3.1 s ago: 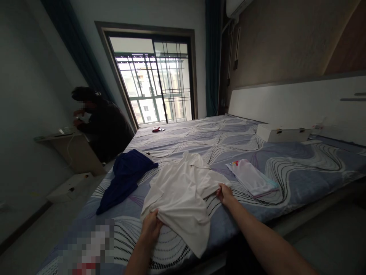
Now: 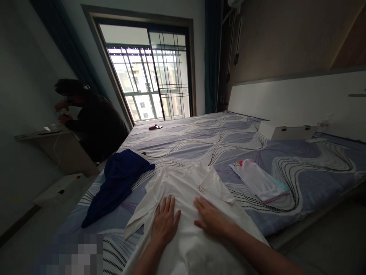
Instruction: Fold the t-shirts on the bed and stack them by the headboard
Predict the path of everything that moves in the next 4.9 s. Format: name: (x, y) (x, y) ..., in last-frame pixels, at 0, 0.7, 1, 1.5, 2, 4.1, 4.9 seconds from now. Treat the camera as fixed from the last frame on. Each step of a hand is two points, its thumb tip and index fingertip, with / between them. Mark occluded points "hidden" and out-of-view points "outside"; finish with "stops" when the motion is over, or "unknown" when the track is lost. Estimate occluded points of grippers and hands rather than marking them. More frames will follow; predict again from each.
white t-shirt: (188, 218) (182, 201) (182, 200) (175, 197) (176, 193) (191, 226) (179, 204)
left hand: (178, 212)/(174, 198) (156, 173)/(154, 175) (155, 172)/(154, 176) (151, 163)/(148, 165) (158, 168)/(155, 164) unknown
right hand: (200, 221)/(197, 201) (199, 167)/(203, 164) (199, 159)/(200, 160) (194, 152)/(196, 152) (193, 156)/(192, 151) (243, 240)/(237, 220) (202, 173)/(206, 165)

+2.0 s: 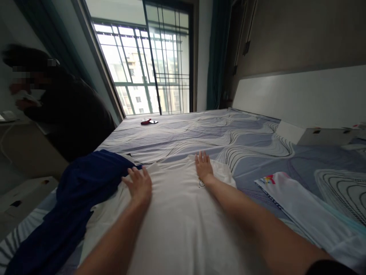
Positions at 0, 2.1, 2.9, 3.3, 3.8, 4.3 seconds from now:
white t-shirt: (174, 225) outside (181, 257) (188, 243) (190, 250) (178, 261)
right hand: (200, 164)/(197, 156) outside (217, 195)/(221, 179) (236, 167)/(244, 163) (237, 159)/(239, 156) (206, 190)/(209, 178)

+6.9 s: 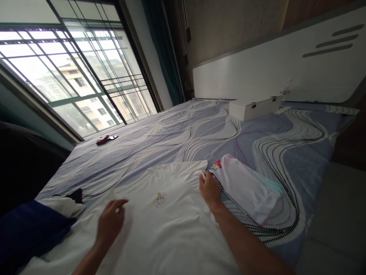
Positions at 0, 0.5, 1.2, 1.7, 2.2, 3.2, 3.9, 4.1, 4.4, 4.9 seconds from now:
white t-shirt: (154, 241) (172, 219) (168, 237) (167, 238) (162, 241) (159, 252) (163, 245) (163, 248) (170, 246) outside
left hand: (137, 194)/(143, 192) (185, 163)/(187, 158) (170, 166)/(168, 165) (168, 181)/(178, 181) (170, 175)/(165, 180) (162, 185)/(156, 195) (170, 164)/(168, 171) (169, 162)/(169, 166) (178, 180)/(173, 172) outside/(128, 258)
right hand: (202, 176)/(204, 177) (203, 181)/(206, 171) (190, 207)/(179, 193) (190, 204)/(177, 188) (190, 204)/(184, 207) (194, 198)/(185, 185) (196, 191)/(190, 190) (197, 190)/(192, 190) (193, 191)/(184, 183) (188, 201)/(179, 193)

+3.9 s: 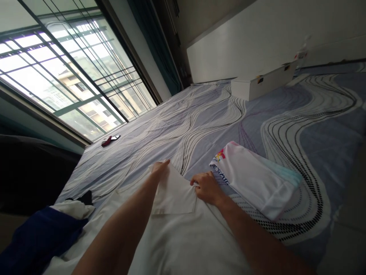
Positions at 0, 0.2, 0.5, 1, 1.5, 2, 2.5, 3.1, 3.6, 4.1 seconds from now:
white t-shirt: (166, 244) (166, 248) (171, 248) outside outside outside outside outside outside outside
left hand: (169, 160)/(168, 167) (168, 157)/(169, 161) (177, 176)/(172, 167) outside/(134, 258) outside outside outside outside outside outside
right hand: (197, 187)/(191, 186) (198, 185)/(193, 186) (194, 187)/(183, 179) (190, 197)/(180, 190) (207, 224)/(200, 202) outside/(185, 267) outside/(111, 261) (51, 266)/(70, 251) (22, 274)/(26, 270) (82, 239)/(95, 234)

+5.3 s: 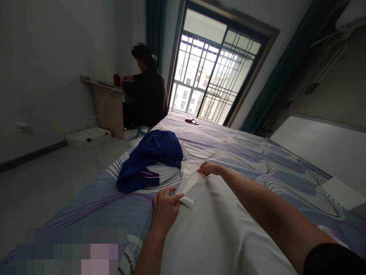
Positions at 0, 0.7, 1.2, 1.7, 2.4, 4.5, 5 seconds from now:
white t-shirt: (209, 237) (210, 237) (206, 241) (209, 242) (220, 253) outside outside
left hand: (178, 200)/(184, 195) (179, 201)/(185, 188) (172, 198)/(179, 196) (176, 198)/(181, 195) (191, 208)/(188, 201) unknown
right hand: (196, 173)/(200, 173) (197, 174)/(203, 175) (185, 164)/(186, 167) (209, 170)/(205, 167) (239, 247)/(235, 224) unknown

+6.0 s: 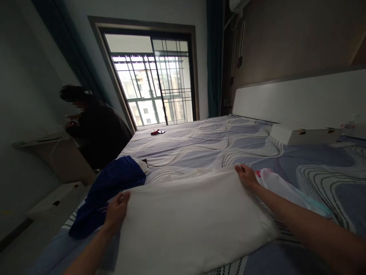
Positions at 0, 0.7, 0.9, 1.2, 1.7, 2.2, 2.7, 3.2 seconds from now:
white t-shirt: (189, 222) (185, 218) (184, 213) (185, 213) (188, 214) (193, 227) (198, 267) (198, 258)
left hand: (131, 194)/(131, 197) (142, 185)/(139, 186) (139, 197)/(135, 194) (128, 220)/(126, 217) (120, 264)/(118, 270) outside unknown
right hand: (235, 168)/(238, 173) (221, 164)/(223, 166) (230, 171)/(230, 171) (243, 184)/(241, 183) (256, 211)/(257, 214) (272, 224)/(281, 239) outside/(297, 262) (193, 239)/(193, 216)

